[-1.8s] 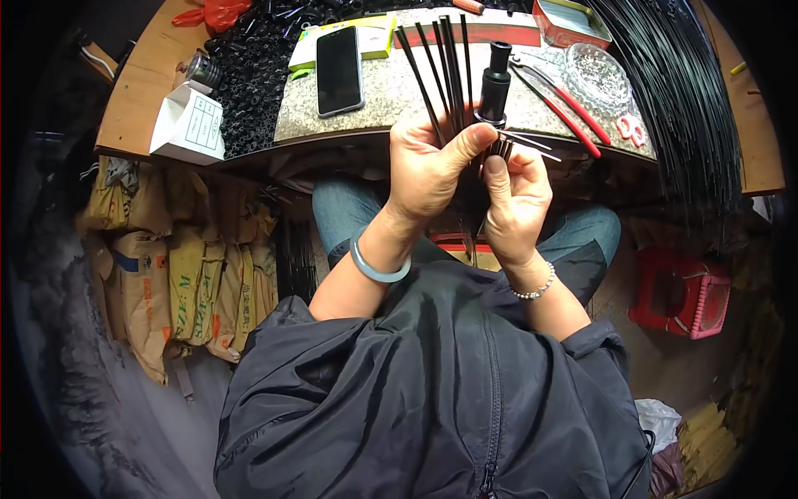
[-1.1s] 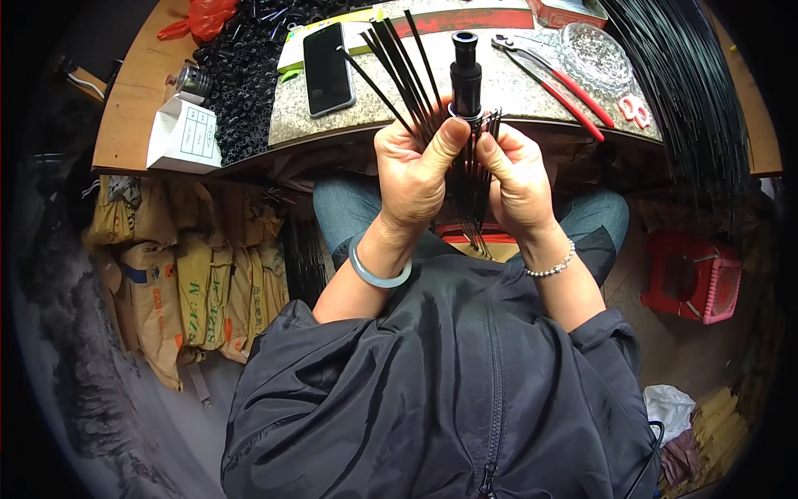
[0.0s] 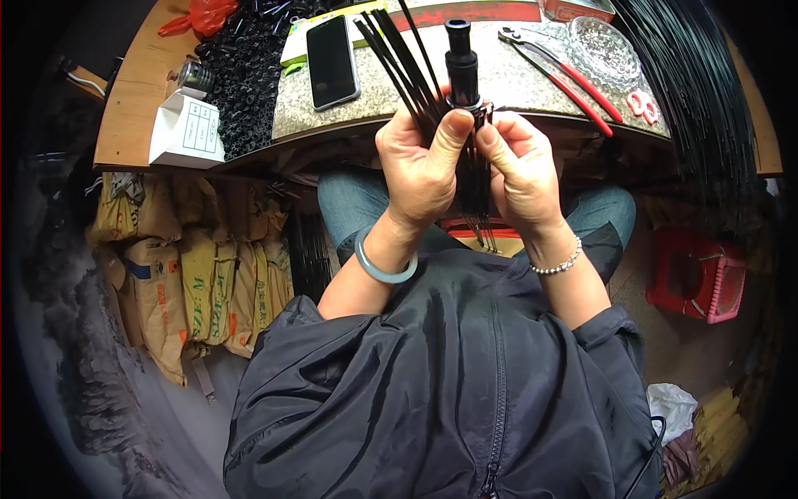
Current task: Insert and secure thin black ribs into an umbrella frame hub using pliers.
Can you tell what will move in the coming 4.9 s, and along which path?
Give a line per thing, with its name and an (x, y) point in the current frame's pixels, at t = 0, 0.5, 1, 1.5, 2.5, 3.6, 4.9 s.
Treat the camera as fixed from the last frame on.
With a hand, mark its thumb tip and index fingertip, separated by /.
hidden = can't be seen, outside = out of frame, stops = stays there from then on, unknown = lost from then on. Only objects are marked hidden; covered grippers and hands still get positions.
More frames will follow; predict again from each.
black umbrella rib bundle with tubular hub: (461, 115) (460, 112) (459, 113) (458, 113) (450, 119) (419, 134) (392, 116)
red-handled pliers: (559, 76) (559, 76) (559, 76) (559, 76) (559, 76) (559, 76) (547, 64)
left hand: (461, 117)/(458, 88) (465, 111)/(460, 84) (460, 118)/(460, 90) (456, 118)/(455, 86) (448, 128)/(458, 90) (469, 109)/(484, 77) (440, 96)/(456, 73)
right hand: (482, 131)/(476, 125) (473, 136)/(474, 126) (466, 142)/(475, 136) (471, 136)/(471, 131) (471, 126)/(463, 124) (437, 215)/(503, 65) (558, 90)/(578, 86)

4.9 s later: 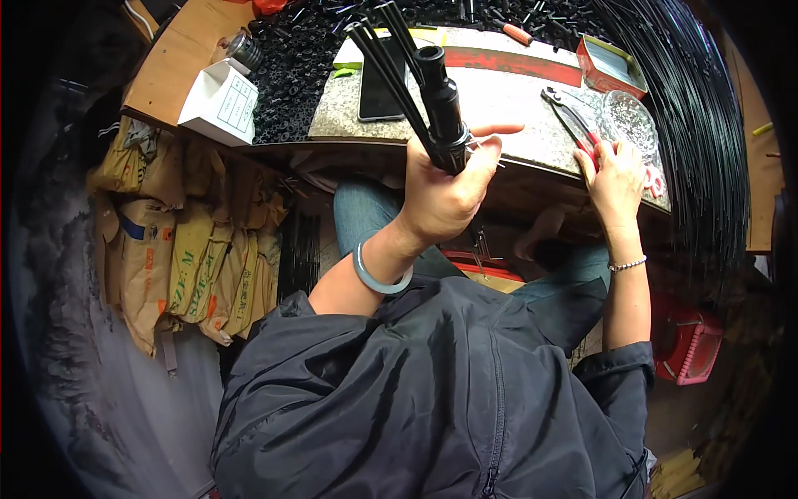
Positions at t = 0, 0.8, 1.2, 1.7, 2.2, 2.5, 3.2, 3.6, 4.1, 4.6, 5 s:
black umbrella rib bundle with tubular hub: (448, 150) (454, 137) (460, 167) (470, 171) (475, 176) (485, 178) (477, 148) (484, 155) (491, 163) (491, 178) (487, 179)
red-handled pliers: (577, 128) (560, 194) (541, 244) (542, 245) (548, 230) (565, 228) (595, 194) (590, 203) (596, 214) (567, 268) (562, 266)
left hand: (495, 144)/(512, 126) (495, 137)/(510, 131) (500, 164)/(521, 144) (511, 181)/(530, 169) (504, 194)/(531, 176) (508, 190)/(540, 174) (517, 147)/(530, 129) (520, 157)/(537, 146) (532, 167)/(544, 157) (537, 181)/(552, 172) (530, 181)/(549, 156)
right hand: (582, 154)/(600, 153) (586, 241)/(596, 208) (576, 315)/(576, 297) (560, 316)/(554, 261) (567, 274)/(561, 212) (575, 270)/(598, 279) (615, 230)/(631, 211) (625, 236)/(639, 228) (624, 249)/(642, 231) (575, 368)/(572, 314) (564, 364)/(550, 307)

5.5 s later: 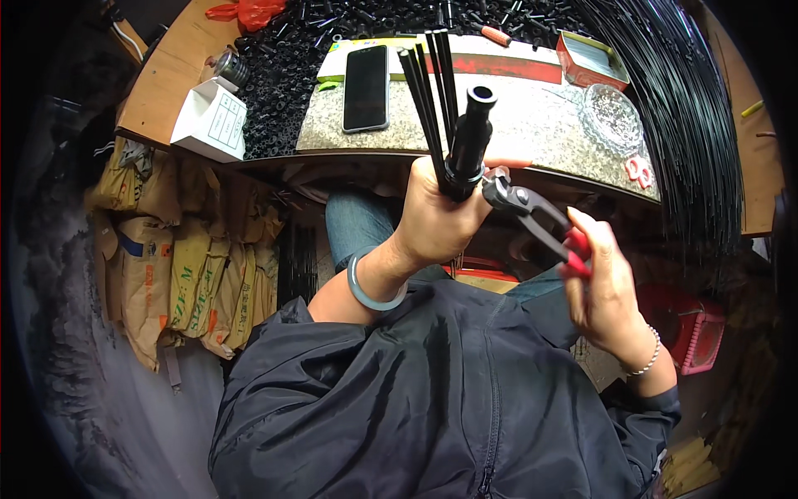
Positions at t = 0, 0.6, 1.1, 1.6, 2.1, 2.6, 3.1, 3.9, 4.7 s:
black umbrella rib bundle with tubular hub: (458, 178) (464, 178) (444, 154) (469, 162) (493, 170) (489, 178) (483, 191) stops
red-handled pliers: (546, 226) (539, 223) (604, 103) (596, 94) (615, 150) (628, 143) (545, 247) (513, 286) (507, 288)
left hand: (501, 180)/(518, 169) (499, 186)/(523, 169) (492, 152)/(505, 135) unknown
right hand: (554, 285)/(559, 228) (550, 260)/(538, 238) (608, 123)/(619, 126) (614, 117)/(618, 114) (606, 116)/(608, 113) (611, 129)/(615, 125) (536, 183)/(547, 160) (506, 203)/(526, 188) (501, 200)/(523, 180)

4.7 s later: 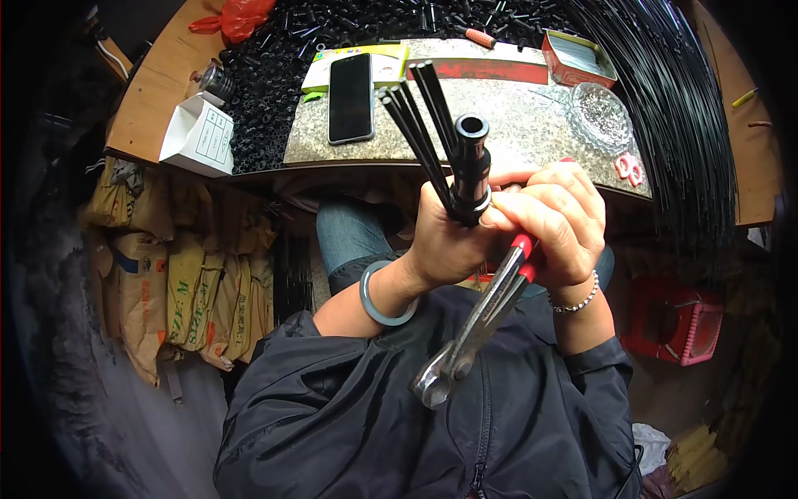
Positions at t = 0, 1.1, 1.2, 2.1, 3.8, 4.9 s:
black umbrella rib bundle with tubular hub: (468, 206) (436, 172) (431, 166) (425, 163) (533, 227) (499, 199)
red-handled pliers: (490, 308) (535, 218) (529, 215) (529, 210) (542, 142) (542, 142)
left hand: (515, 212)/(522, 213) (471, 183)/(490, 141) (469, 177)/(489, 138) (467, 180)/(489, 126) (288, 117)/(292, 106) (510, 57)/(543, 42)
right hand: (485, 214)/(506, 193) (548, 261)/(556, 271) (541, 254)/(542, 259) (543, 244)/(561, 237) (500, 230)/(517, 215) (492, 223)/(485, 222)

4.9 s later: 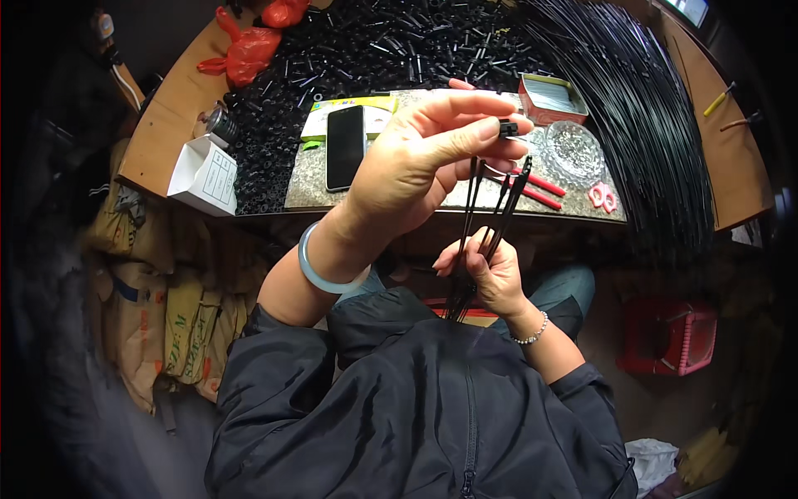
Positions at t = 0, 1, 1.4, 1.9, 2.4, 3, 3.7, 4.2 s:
black umbrella rib bundle with tubular hub: (480, 237) (481, 238) (478, 238) (492, 250) (493, 248) (502, 254) (493, 257) (488, 262)
small round black notched hub: (506, 128) (513, 158) (510, 162) (525, 193) (520, 191) (516, 177) (498, 186) (500, 187)
left hand: (480, 120)/(509, 102) (507, 186)/(521, 140) (505, 187)/(521, 147) (508, 208)/(527, 172) (504, 205)/(518, 171) (507, 212)/(528, 158) (496, 209)/(517, 160) (502, 210)/(521, 171)
right hand: (474, 259)/(469, 258) (472, 254)/(466, 256) (470, 255)/(463, 254) (524, 238)/(484, 219) (531, 221)/(487, 207) (508, 223)/(507, 227) (504, 236)/(505, 223) (504, 229)/(503, 214)

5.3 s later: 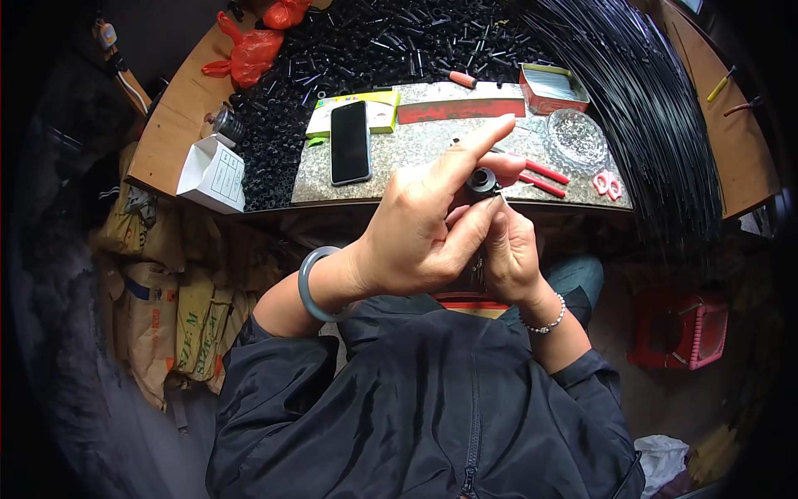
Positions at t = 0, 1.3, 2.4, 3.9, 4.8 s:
black umbrella rib bundle with tubular hub: (480, 256) (463, 207) (408, 209) (418, 214) (438, 215)
red-handled pliers: (532, 176) (532, 176) (502, 159) (506, 267) (512, 244)
small round black notched hub: (483, 182) (462, 183) (406, 191) (420, 198) (440, 200)
left hand: (481, 199)/(501, 117) (492, 197)/(503, 178) (441, 170)/(462, 170) (456, 181)/(479, 182) (468, 184)/(489, 181)
right hand: (496, 213)/(457, 216) (458, 230)/(458, 202) (518, 174)/(526, 161) (537, 334)/(517, 303) (524, 268)/(523, 282)

